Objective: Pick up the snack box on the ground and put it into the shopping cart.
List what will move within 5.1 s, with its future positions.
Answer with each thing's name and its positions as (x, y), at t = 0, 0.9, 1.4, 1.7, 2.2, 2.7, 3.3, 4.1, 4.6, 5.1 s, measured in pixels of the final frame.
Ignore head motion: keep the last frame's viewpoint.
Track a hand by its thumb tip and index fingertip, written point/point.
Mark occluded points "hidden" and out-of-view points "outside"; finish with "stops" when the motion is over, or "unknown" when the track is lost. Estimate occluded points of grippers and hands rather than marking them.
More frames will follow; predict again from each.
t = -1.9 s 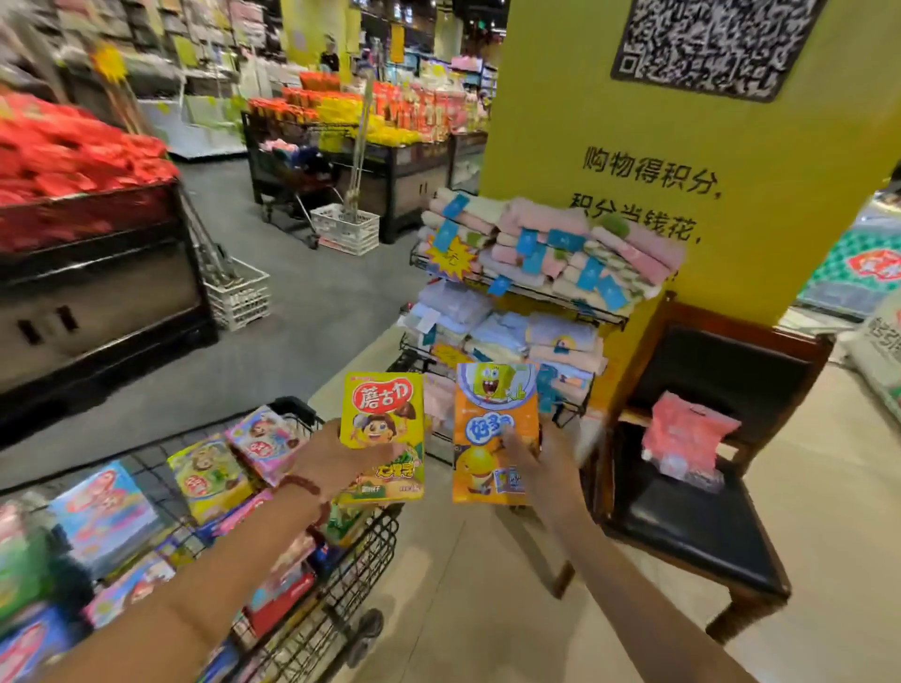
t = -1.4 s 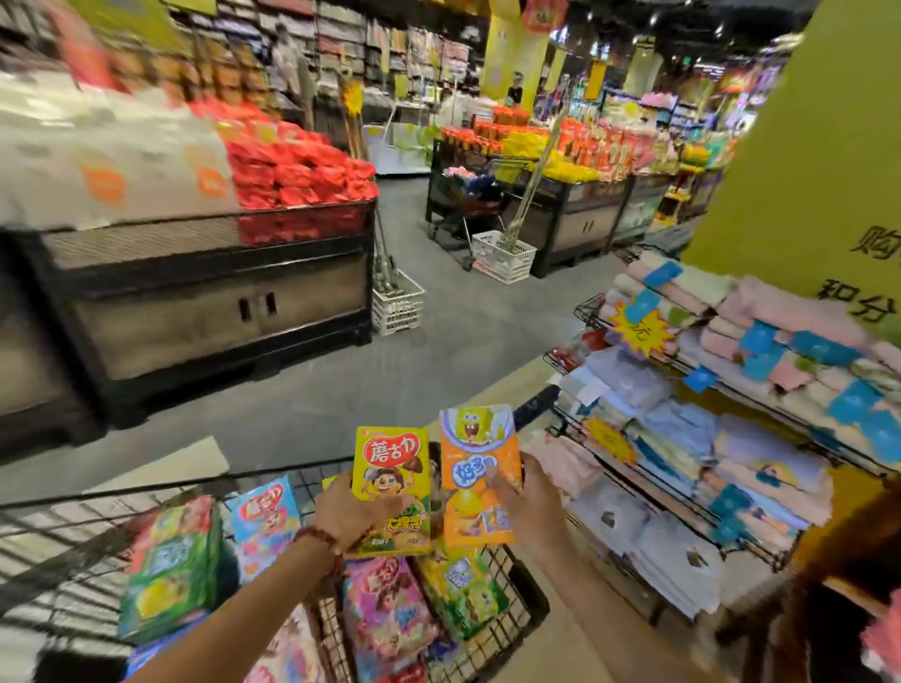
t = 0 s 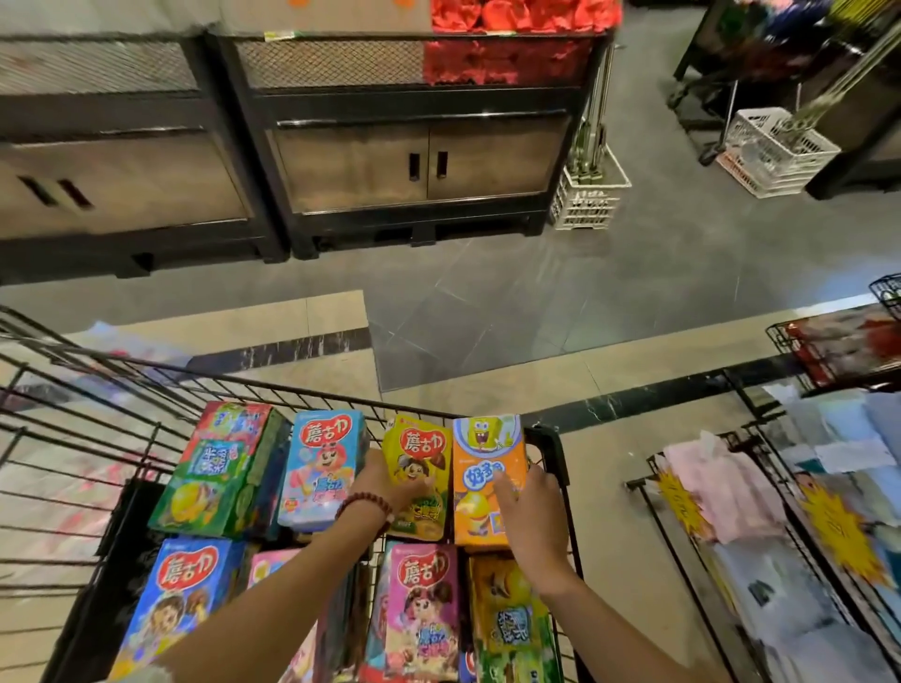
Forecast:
left hand: (428, 479)/(389, 462) (434, 461)/(405, 430) (560, 622)/(579, 539) outside unknown
right hand: (499, 469)/(516, 478) (533, 492)/(569, 475) outside outside unknown

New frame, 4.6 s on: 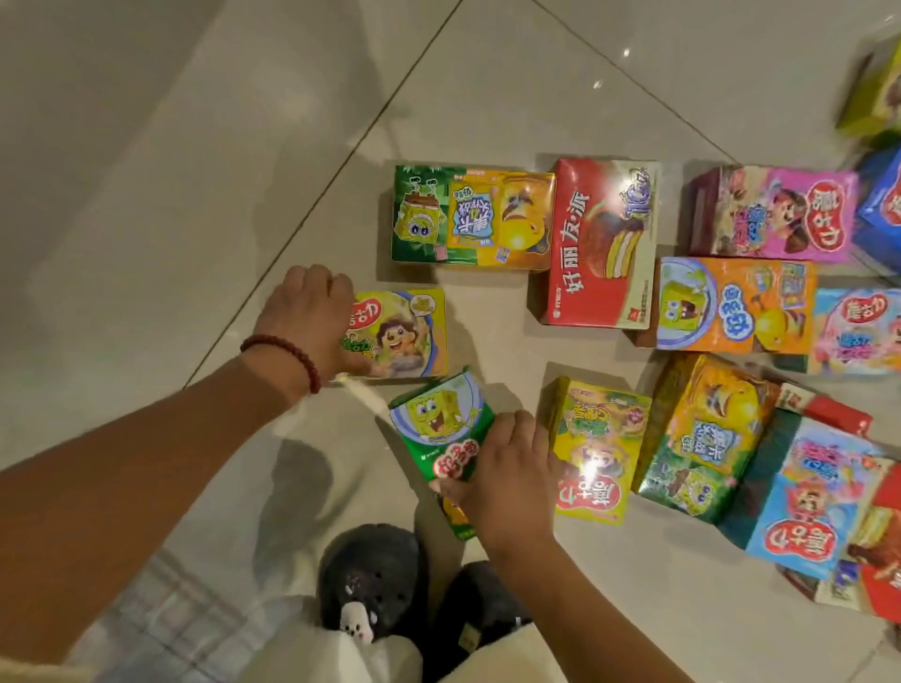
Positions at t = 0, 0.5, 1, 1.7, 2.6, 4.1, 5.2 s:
yellow cartoon snack box with blue arc: (390, 334) (332, 425) hidden hidden hidden hidden hidden
green SpongeBob snack box: (450, 448) (474, 504) hidden hidden hidden hidden hidden
left hand: (378, 368)/(340, 294) (354, 450)/(294, 406) unknown
right hand: (426, 507)/(494, 446) (445, 496)/(496, 439) unknown

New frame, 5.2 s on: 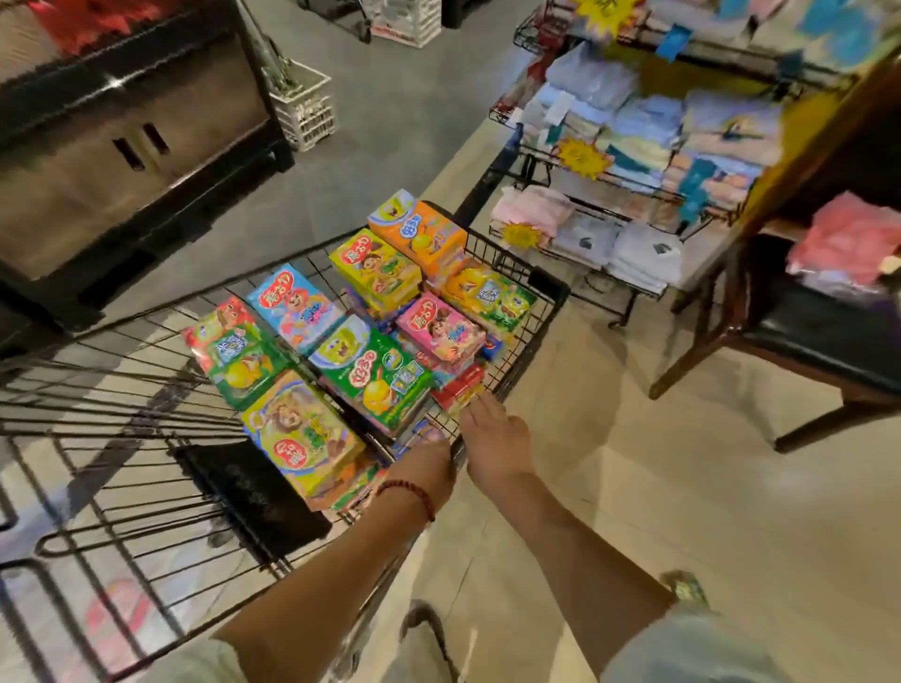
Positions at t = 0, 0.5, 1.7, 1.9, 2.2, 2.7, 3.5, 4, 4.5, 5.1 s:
black wire shopping cart: (289, 401) (336, 421) (584, 439) (623, 431) (639, 436) (650, 412) (720, 398) (784, 414) (833, 419) (864, 413)
left hand: (448, 456)/(439, 432) (494, 467)/(479, 466) (710, 567)/(704, 544) (751, 575)/(736, 558) (786, 604)/(762, 582) (804, 588)/(784, 566) (877, 584)/(872, 573) outside outside outside
right hand: (475, 481)/(467, 427) (513, 469)/(501, 421) (751, 585)/(759, 533) (782, 591)/(803, 538) (803, 614)/(833, 566) (823, 605)/(856, 564) outside outside outside outside

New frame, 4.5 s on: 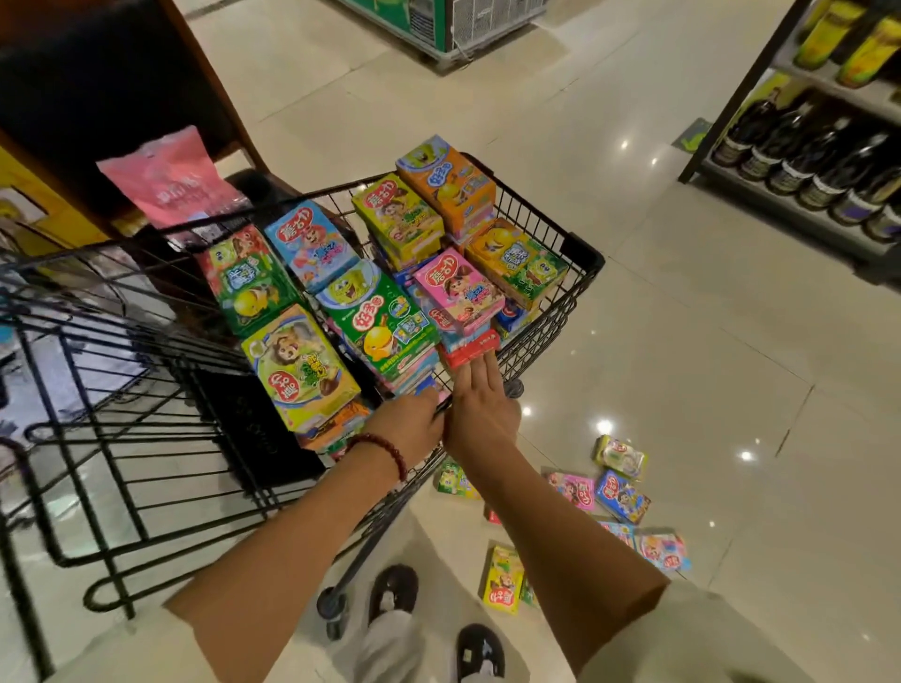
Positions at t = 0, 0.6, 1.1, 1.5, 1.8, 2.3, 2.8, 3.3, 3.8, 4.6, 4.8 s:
black wire shopping cart: (298, 352) (316, 294) (328, 296) (319, 287) stops
orange-and-green snack box: (455, 480) (455, 480) (455, 480) (455, 480) (455, 480) (467, 480) (461, 492) (468, 504) (531, 500) (568, 315) (473, 266)
red choco pie box: (493, 514) (493, 514) (493, 514) (493, 514) (493, 514) (507, 487) (507, 488) (513, 512) (587, 526) (708, 360) (605, 281)
left hand: (444, 405)/(428, 406) (433, 357)/(434, 346) (463, 366)/(469, 334) (509, 499)/(516, 458) (486, 506)/(479, 473) (466, 492)/(461, 455) (465, 503)/(450, 472) (481, 509)/(462, 500) (546, 504)/(529, 491) (592, 282)/(521, 274) (490, 224)/(435, 244)
right hand: (453, 419)/(466, 349) (448, 362)/(471, 310) (470, 367)/(499, 311) (543, 512)/(567, 477) (528, 525)/(546, 512) (492, 503)/(521, 498) (489, 503)/(527, 501) (515, 517)/(525, 522) (596, 538)/(598, 536) (739, 375)/(710, 361) (637, 291)/(619, 291)

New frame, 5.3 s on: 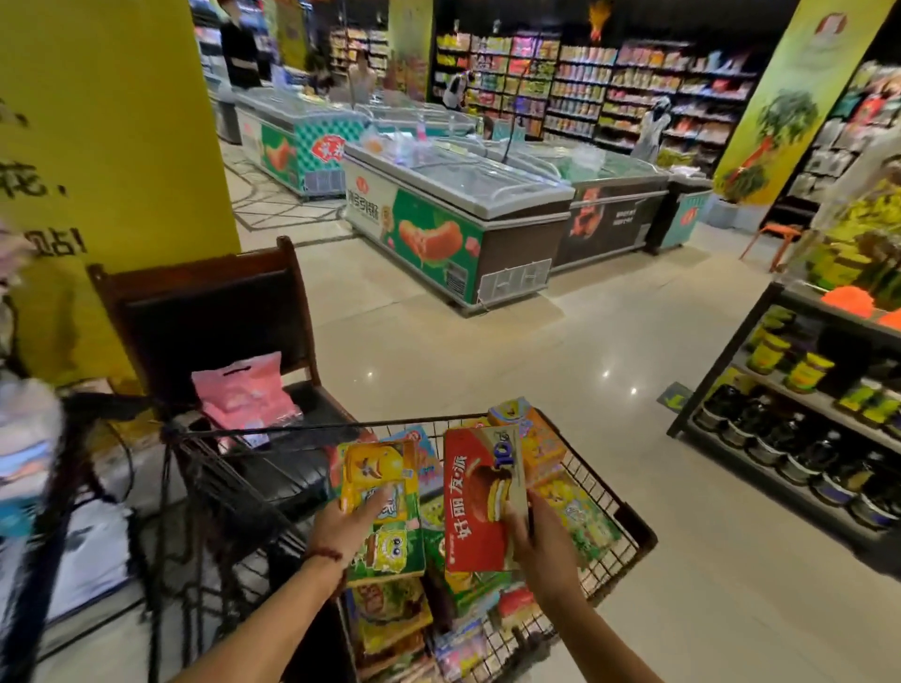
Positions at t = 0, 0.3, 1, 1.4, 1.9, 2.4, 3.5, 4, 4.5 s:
orange-and-green snack box: (380, 510) (354, 474) (355, 466) (356, 467) (345, 460) stops
red choco pie box: (484, 497) (438, 465) (411, 448) (412, 453) (405, 451) stops
left hand: (396, 477)/(386, 499) (367, 440)/(358, 472) (365, 441)/(335, 477) (359, 449)/(334, 475) (439, 509)/(418, 472) outside outside outside outside
right hand: (508, 505)/(504, 503) (452, 461)/(456, 459) (421, 447)/(422, 456) (432, 462)/(436, 459) (497, 541)/(514, 511) outside outside outside outside

